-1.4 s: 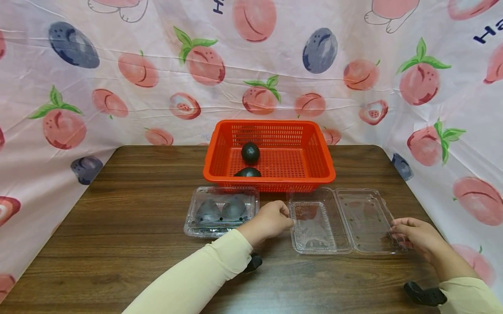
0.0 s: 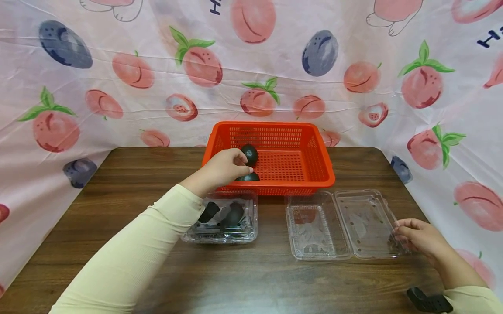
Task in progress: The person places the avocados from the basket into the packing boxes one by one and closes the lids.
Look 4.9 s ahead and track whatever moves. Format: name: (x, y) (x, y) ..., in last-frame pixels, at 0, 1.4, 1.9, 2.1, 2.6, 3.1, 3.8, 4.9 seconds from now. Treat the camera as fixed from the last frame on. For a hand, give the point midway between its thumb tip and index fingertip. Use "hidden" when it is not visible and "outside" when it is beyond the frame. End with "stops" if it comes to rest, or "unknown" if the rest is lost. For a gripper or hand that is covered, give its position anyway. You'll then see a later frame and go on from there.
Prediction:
left hand: (241, 167) (231, 142) (234, 142) (234, 142) (238, 145) (241, 154) (243, 163) (244, 172)

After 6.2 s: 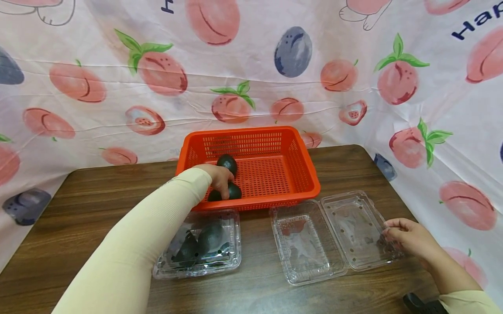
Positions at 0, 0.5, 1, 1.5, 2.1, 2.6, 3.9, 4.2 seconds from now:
dark green avocado: (226, 193) (228, 189) (229, 182) (230, 174) (224, 170) (220, 169) (233, 176) (240, 177)
left hand: (223, 192) (225, 188) (224, 182) (224, 174) (217, 170) (214, 170) (226, 176) (233, 177)

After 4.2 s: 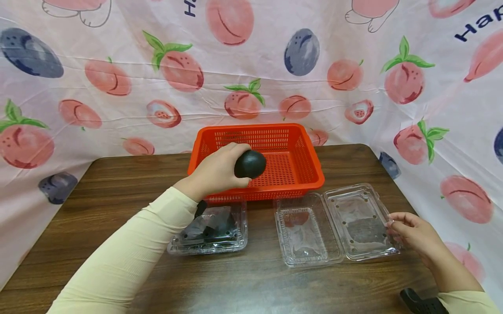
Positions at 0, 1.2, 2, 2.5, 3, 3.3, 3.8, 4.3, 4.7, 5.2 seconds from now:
dark green avocado: (249, 165) (287, 187) (307, 207) (311, 213) (311, 219) (311, 219) (309, 218) stops
left hand: (243, 165) (278, 187) (298, 207) (301, 215) (300, 220) (299, 220) (297, 219) stops

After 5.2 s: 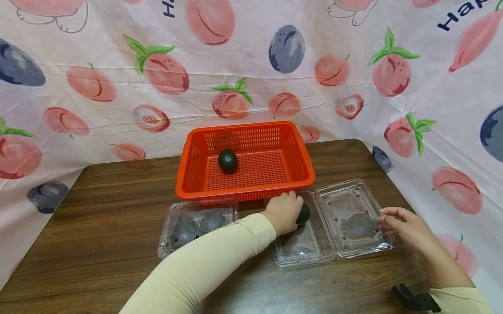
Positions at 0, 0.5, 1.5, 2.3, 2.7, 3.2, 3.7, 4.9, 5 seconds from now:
left hand: (287, 215) (287, 213) (287, 215) (287, 216) (285, 207) (270, 188) (258, 174) (231, 149) (228, 147)

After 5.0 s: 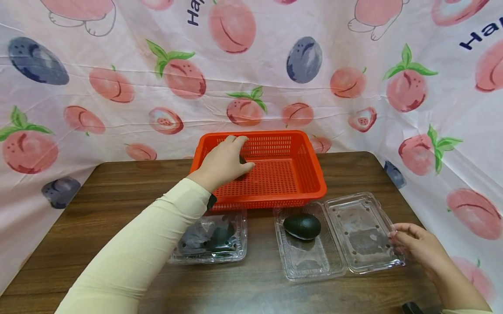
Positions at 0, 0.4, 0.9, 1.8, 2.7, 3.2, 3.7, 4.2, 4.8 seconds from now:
left hand: (242, 153) (234, 149) (233, 148) (228, 147) (229, 151) (231, 156) (232, 160) stops

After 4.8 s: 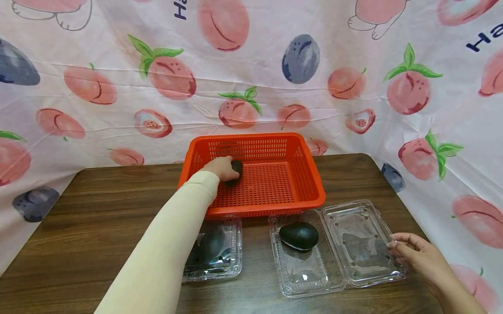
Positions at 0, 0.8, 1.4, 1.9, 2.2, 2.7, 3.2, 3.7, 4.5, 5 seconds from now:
dark green avocado: (233, 172) (231, 178) (231, 171) (236, 166) (239, 163) (240, 162) (242, 163) (253, 180) (270, 208) (282, 226)
left hand: (227, 166) (226, 174) (225, 169) (229, 164) (232, 163) (232, 162) (235, 163) (244, 180) (261, 209) (273, 226)

